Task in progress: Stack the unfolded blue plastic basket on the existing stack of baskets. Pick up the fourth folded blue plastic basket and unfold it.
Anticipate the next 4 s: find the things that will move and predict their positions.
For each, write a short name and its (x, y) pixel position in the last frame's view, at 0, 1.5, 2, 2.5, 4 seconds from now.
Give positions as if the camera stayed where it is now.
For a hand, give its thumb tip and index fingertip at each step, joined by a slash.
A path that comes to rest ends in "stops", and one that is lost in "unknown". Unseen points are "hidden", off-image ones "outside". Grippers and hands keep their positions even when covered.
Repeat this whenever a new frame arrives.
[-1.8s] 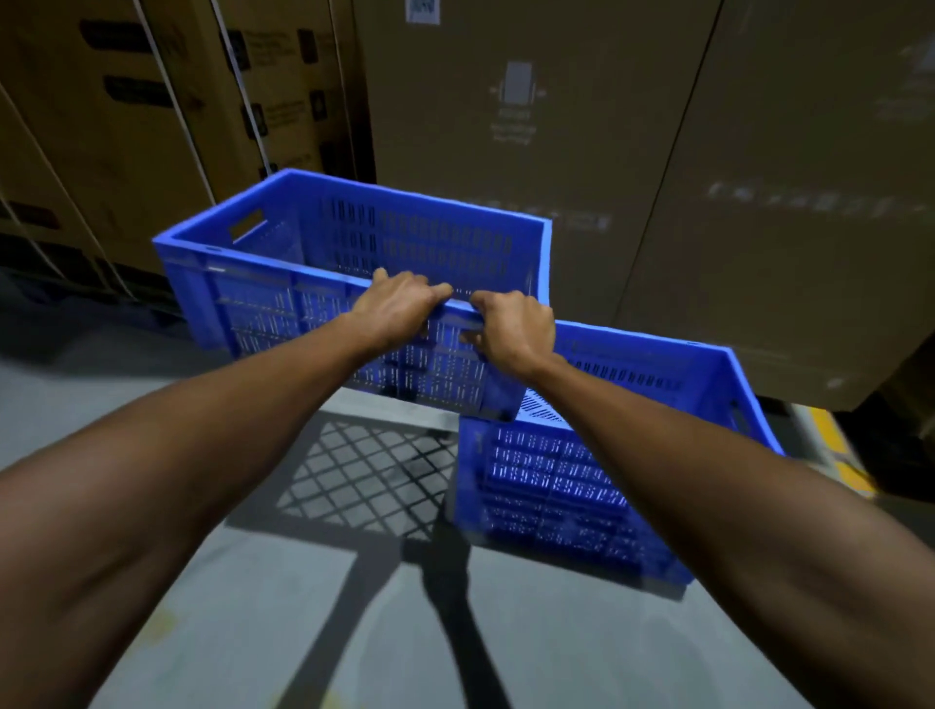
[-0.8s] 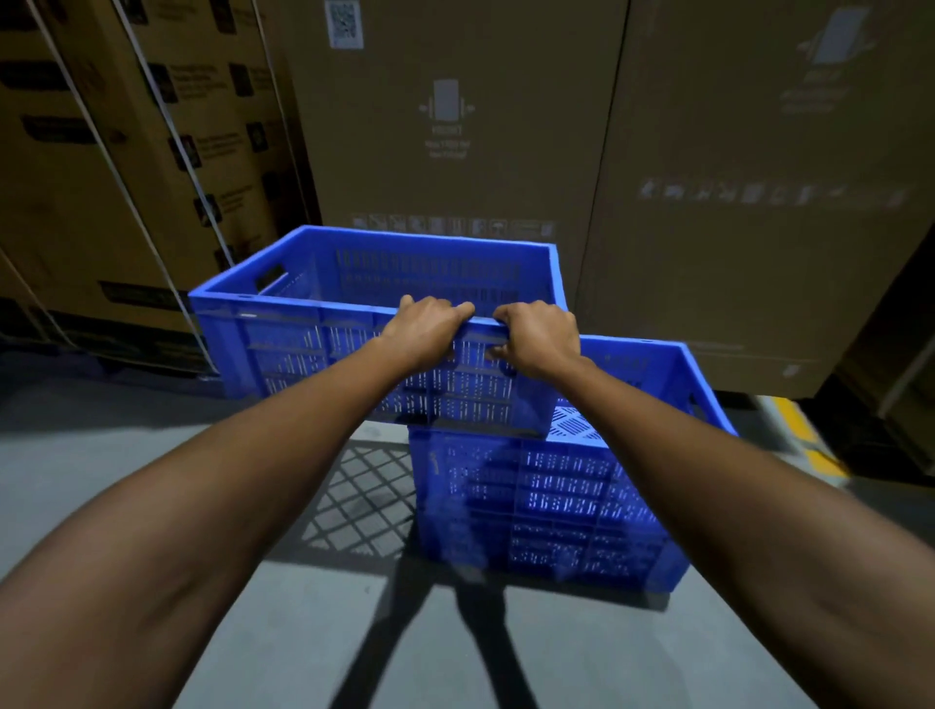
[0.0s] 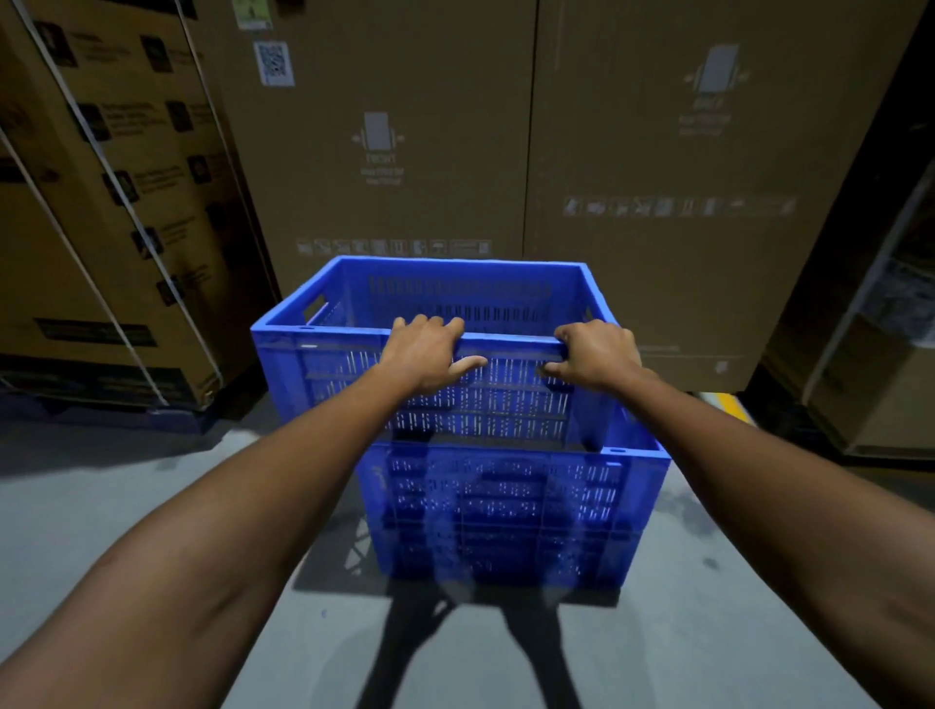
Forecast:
blue plastic basket: (438, 351) (512, 350) stops
left hand: (483, 355)/(451, 340) (530, 321)/(510, 294) (520, 227)/(501, 184) outside unknown
right hand: (536, 364)/(567, 355) (556, 317)/(571, 332) (532, 234)/(573, 214) outside unknown

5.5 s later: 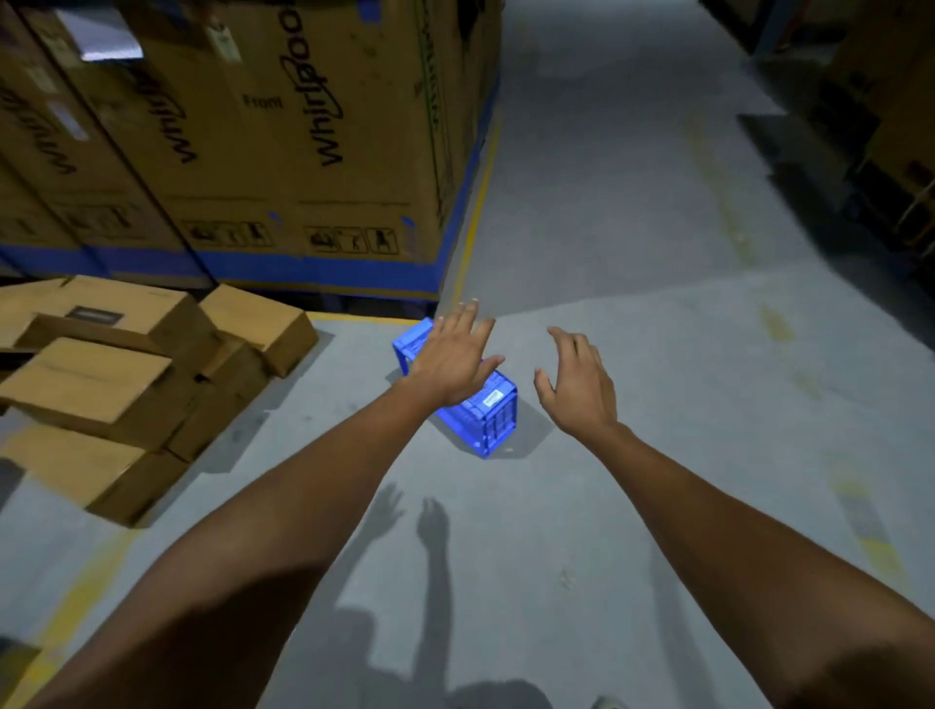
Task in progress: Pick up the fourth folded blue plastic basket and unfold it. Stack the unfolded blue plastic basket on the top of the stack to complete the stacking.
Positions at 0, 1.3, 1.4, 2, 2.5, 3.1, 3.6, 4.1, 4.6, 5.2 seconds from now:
blue plastic basket with white label: (462, 401) (462, 401) (462, 401) (458, 376) (465, 342) (520, 290) (705, 260) (859, 302) outside outside
left hand: (499, 354)/(486, 315) (453, 390)/(456, 373) (448, 398)/(458, 376) (463, 363)/(472, 362) (469, 317)/(474, 303) (566, 252)/(567, 255) (707, 198)/(708, 199) (885, 204)/(905, 210) outside outside
right hand: (541, 371)/(555, 331) (464, 402)/(476, 379) (464, 410)/(477, 383) (488, 386)/(487, 371) (496, 334)/(494, 328) (540, 233)/(549, 258) (801, 272)/(888, 198) outside outside outside

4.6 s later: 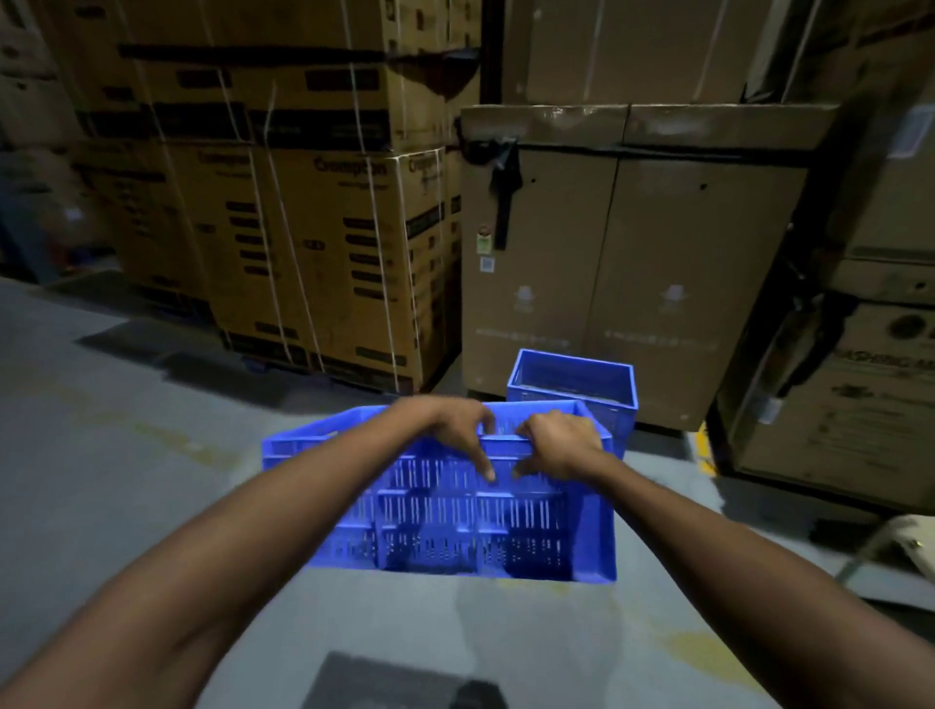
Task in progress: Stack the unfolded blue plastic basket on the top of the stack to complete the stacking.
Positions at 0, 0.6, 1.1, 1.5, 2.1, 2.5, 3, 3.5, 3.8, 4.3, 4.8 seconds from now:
blue plastic basket with white label: (446, 490) (528, 381) (530, 298) (507, 288) (485, 323) (492, 329) (514, 330) (542, 334) (558, 337) (582, 341) (586, 344)
left hand: (494, 477)/(489, 442) (551, 387)/(550, 372) (528, 331)/(528, 319) (503, 311)/(506, 313) (480, 345)/(483, 345) (483, 352)/(489, 350) (505, 349)/(512, 350) (533, 355)/(540, 356) (550, 358)/(555, 358) (576, 359)/(582, 361) (578, 361)/(584, 362)
right hand: (508, 473)/(523, 447) (586, 390)/(591, 376) (580, 322)/(579, 320) (551, 323)/(552, 319) (521, 358)/(519, 355) (527, 355)/(524, 353) (550, 361)/(549, 358) (579, 366)/(579, 362) (595, 369)/(596, 366) (620, 373)/(622, 371) (624, 374)/(626, 371)

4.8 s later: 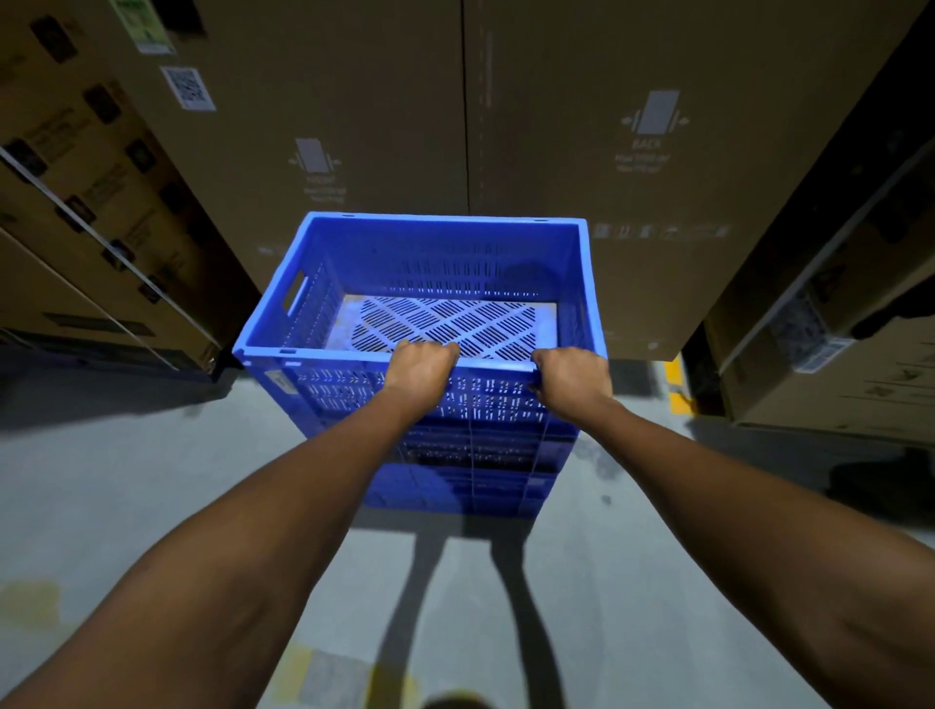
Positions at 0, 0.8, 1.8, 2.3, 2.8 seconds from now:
left hand: (420, 365)/(437, 362) (455, 340)/(437, 332) (380, 337)/(354, 361) (404, 336)/(394, 343) (539, 341)/(529, 301)
right hand: (538, 378)/(542, 370) (474, 341)/(520, 379) (403, 342)/(429, 359) (420, 335)/(443, 351) (545, 342)/(573, 301)

